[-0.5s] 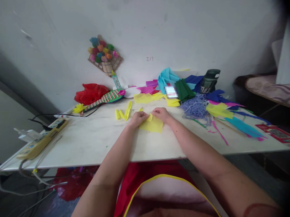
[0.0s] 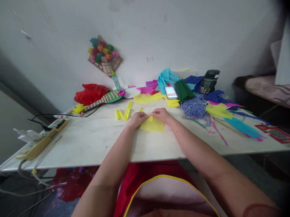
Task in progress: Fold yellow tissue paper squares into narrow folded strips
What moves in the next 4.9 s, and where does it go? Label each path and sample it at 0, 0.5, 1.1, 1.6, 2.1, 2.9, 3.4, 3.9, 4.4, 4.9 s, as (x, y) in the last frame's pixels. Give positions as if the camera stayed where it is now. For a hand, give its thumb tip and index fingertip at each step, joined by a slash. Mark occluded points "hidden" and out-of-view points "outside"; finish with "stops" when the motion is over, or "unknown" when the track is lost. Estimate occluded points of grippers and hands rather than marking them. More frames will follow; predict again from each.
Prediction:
yellow tissue paper square: (153, 124) (152, 124) (150, 119) (150, 121) stops
left hand: (150, 116)/(147, 119) (149, 115)/(146, 117) (146, 113)/(144, 115) (145, 112)/(144, 115) (145, 113)/(143, 115) (144, 112)/(143, 114) (144, 112)/(143, 114) (145, 113)/(143, 115) (146, 112)/(144, 114) (149, 115)/(147, 116)

